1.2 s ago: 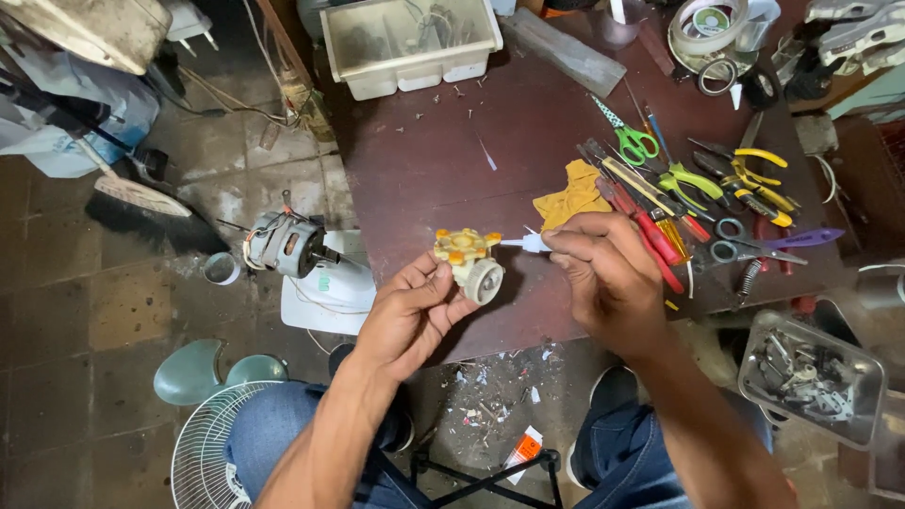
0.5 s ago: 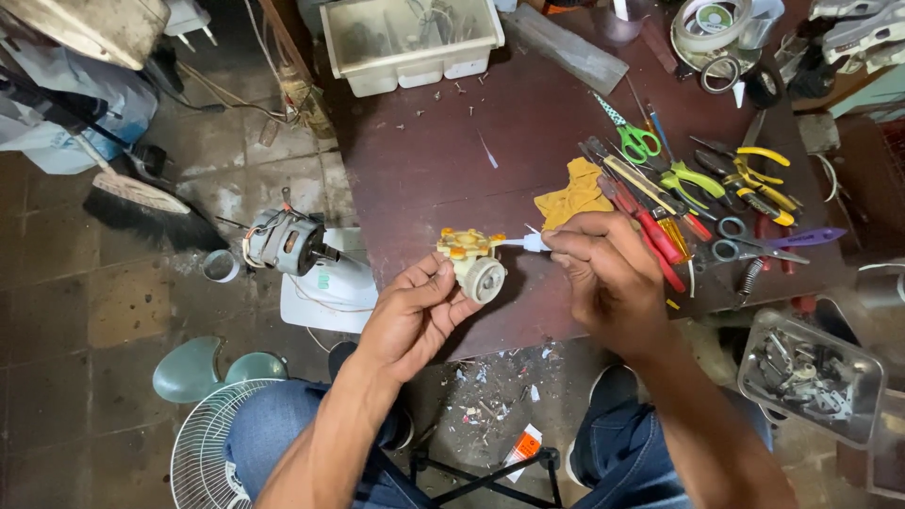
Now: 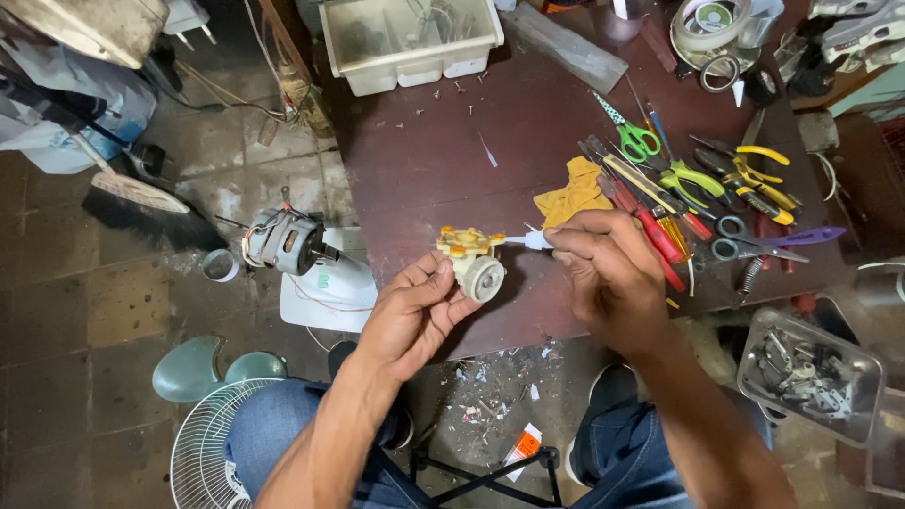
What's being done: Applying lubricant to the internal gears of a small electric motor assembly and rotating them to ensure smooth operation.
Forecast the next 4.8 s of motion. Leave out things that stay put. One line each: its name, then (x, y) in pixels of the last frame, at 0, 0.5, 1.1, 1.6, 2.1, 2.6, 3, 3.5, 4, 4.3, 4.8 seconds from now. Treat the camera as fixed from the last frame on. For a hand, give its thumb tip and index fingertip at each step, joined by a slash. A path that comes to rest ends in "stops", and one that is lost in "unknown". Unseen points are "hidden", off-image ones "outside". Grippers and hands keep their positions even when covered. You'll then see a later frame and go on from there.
cream plastic gearbox with orange parts: (471, 262) (471, 259) (410, 227) (373, 196) (367, 199) (388, 213) (459, 233) (476, 238) (483, 254) (481, 254) (494, 268)
small white lubricant bottle: (539, 240) (540, 239) (519, 238) (498, 200) (471, 162) (458, 162) stops
red toothbrush: (649, 240) (649, 240) (649, 240) (649, 240) (649, 240) (653, 231) (655, 224) (605, 310) (591, 316) (597, 328) (600, 329)
left hand: (447, 263)/(468, 257) (446, 263)/(468, 256) (391, 235)/(395, 228) (355, 207)/(357, 218) (343, 213)/(346, 220) (362, 215)/(379, 215) (435, 221)/(456, 226) (448, 232)/(464, 224) (459, 247)/(469, 230) (447, 246)/(457, 217) (469, 271)/(477, 229)
right hand: (566, 242)/(547, 238) (564, 241)/(551, 235) (517, 242)/(521, 216) (499, 211)/(511, 190) (462, 175)/(474, 155) (590, 198)/(591, 187) (633, 237)/(640, 225) (573, 277)/(558, 258) (567, 279)/(556, 269) (571, 287)/(562, 278) (565, 297)/(556, 271)

